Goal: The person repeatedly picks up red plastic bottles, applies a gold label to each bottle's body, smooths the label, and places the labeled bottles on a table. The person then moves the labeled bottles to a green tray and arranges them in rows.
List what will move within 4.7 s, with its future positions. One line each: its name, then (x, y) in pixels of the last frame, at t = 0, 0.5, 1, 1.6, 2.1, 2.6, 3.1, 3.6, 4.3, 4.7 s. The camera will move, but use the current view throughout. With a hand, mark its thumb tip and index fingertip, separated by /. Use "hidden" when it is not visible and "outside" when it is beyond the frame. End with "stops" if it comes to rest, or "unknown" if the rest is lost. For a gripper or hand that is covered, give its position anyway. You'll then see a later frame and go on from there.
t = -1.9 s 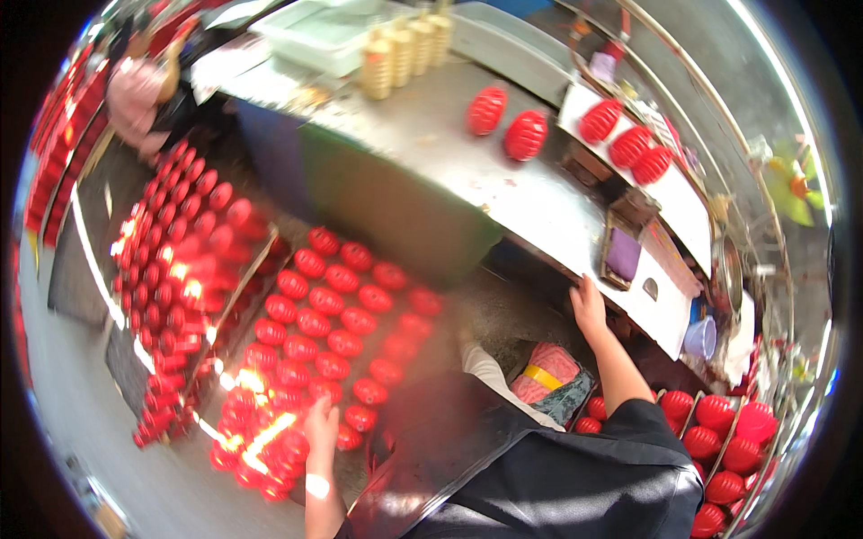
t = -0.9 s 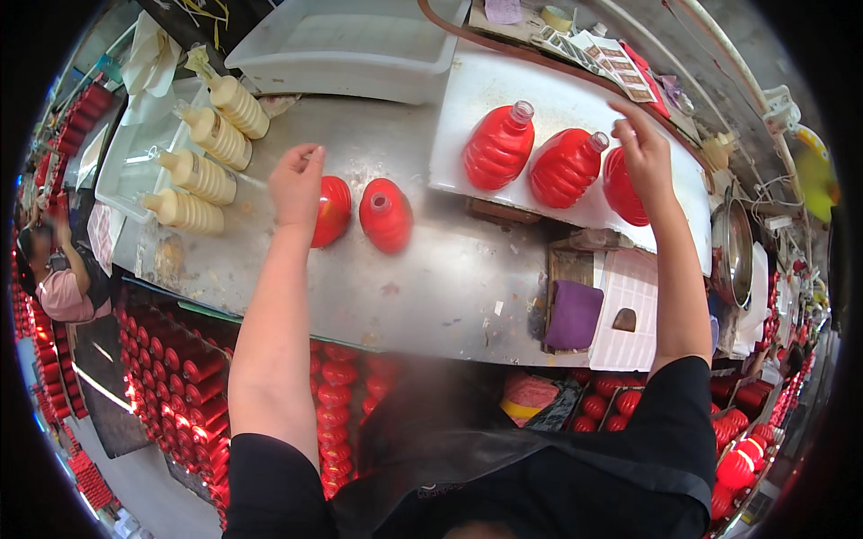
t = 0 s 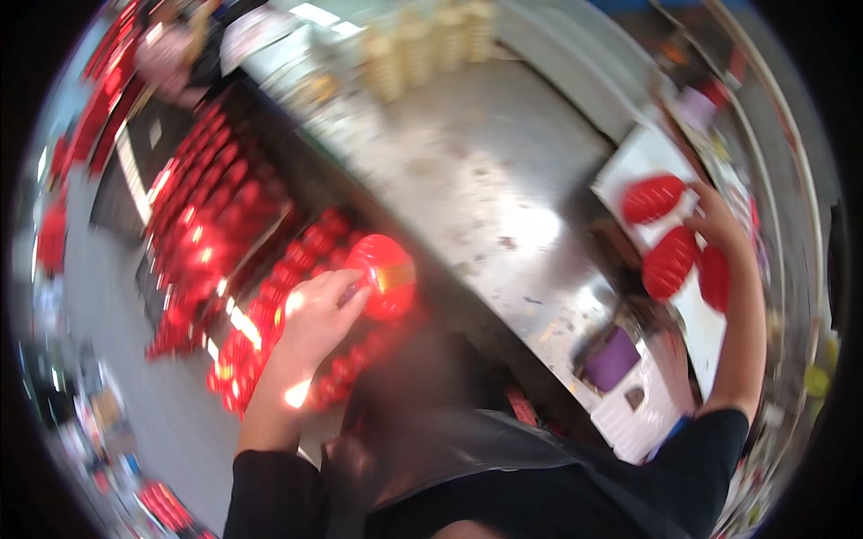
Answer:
red ribbed plastic bottle: (337, 383) (278, 493) (298, 533) (288, 500) (288, 469) (289, 458) (278, 460) (274, 437) stops
red ribbed plastic bottle: (383, 276) (285, 446) (288, 492) (279, 467) (275, 438) stops
red ribbed plastic bottle: (654, 198) (635, 204) (333, 400) (291, 443) (295, 430) (293, 422) (291, 423) stops
red ribbed plastic bottle: (670, 263) (657, 264) (374, 431) (315, 453) (306, 427) (305, 421) (303, 422) (303, 423) (300, 416) (297, 415)
red ribbed plastic bottle: (715, 278) (704, 304) (391, 444) (314, 430) (319, 422) (317, 417) (313, 418) (316, 424) (315, 420) (318, 412)
left hand: (366, 291)/(358, 274) (282, 454)/(277, 453) (287, 499)/(280, 500) (280, 472)/(275, 473) (281, 444)/(275, 444) (284, 434)/(278, 434) (268, 437)/(265, 434) (261, 436)/(260, 434) (295, 431)/(289, 429) (302, 430)/(292, 421)
right hand: (690, 218)/(685, 184) (677, 212)/(673, 182) (361, 412)/(340, 395) (301, 449)/(297, 444) (304, 437)/(299, 431) (308, 433)/(300, 427) (306, 433)/(298, 426) (303, 424)/(301, 421) (303, 411)/(306, 410) (309, 406)/(312, 407)

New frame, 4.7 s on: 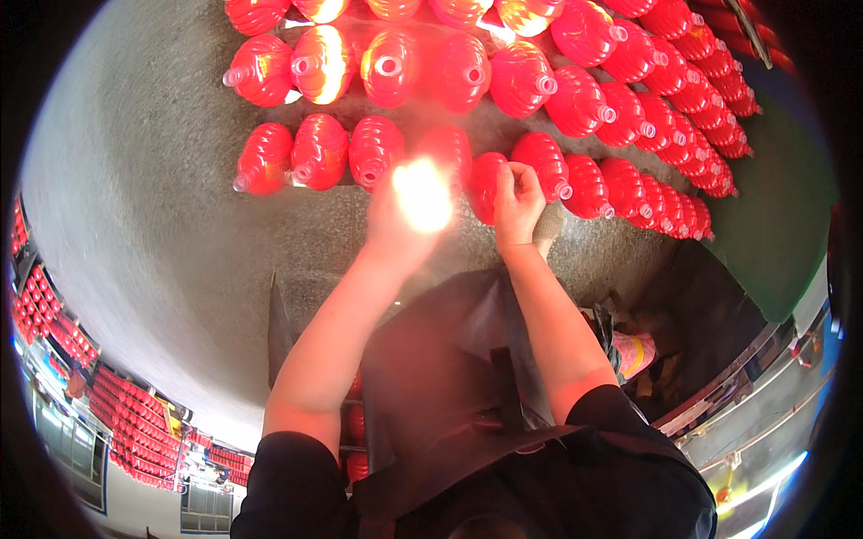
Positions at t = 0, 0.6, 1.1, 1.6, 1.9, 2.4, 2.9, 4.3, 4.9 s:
red ribbed plastic bottle: (320, 151) (320, 151) (320, 151) (320, 151) (320, 151) (320, 151) (320, 151) (315, 150) (304, 163)
red ribbed plastic bottle: (489, 186) (492, 183) (498, 154) (497, 151) (498, 152) (495, 152) (499, 150) (492, 162) (492, 162)
left hand: (438, 202)/(438, 166) (437, 196)/(441, 181) (484, 207)/(497, 172) (490, 191)/(497, 175) (491, 190)/(499, 171) (490, 188)/(495, 169) (496, 192)/(505, 169) (329, 176)/(302, 160) (280, 174)/(247, 164)
right hand: (500, 168)/(499, 171) (493, 215)/(499, 195) (542, 190)/(554, 162) (579, 198)/(596, 176) (584, 200)/(597, 187) (561, 188)/(579, 166) (536, 197)/(550, 173) (373, 187)/(376, 155) (387, 179)/(390, 153)

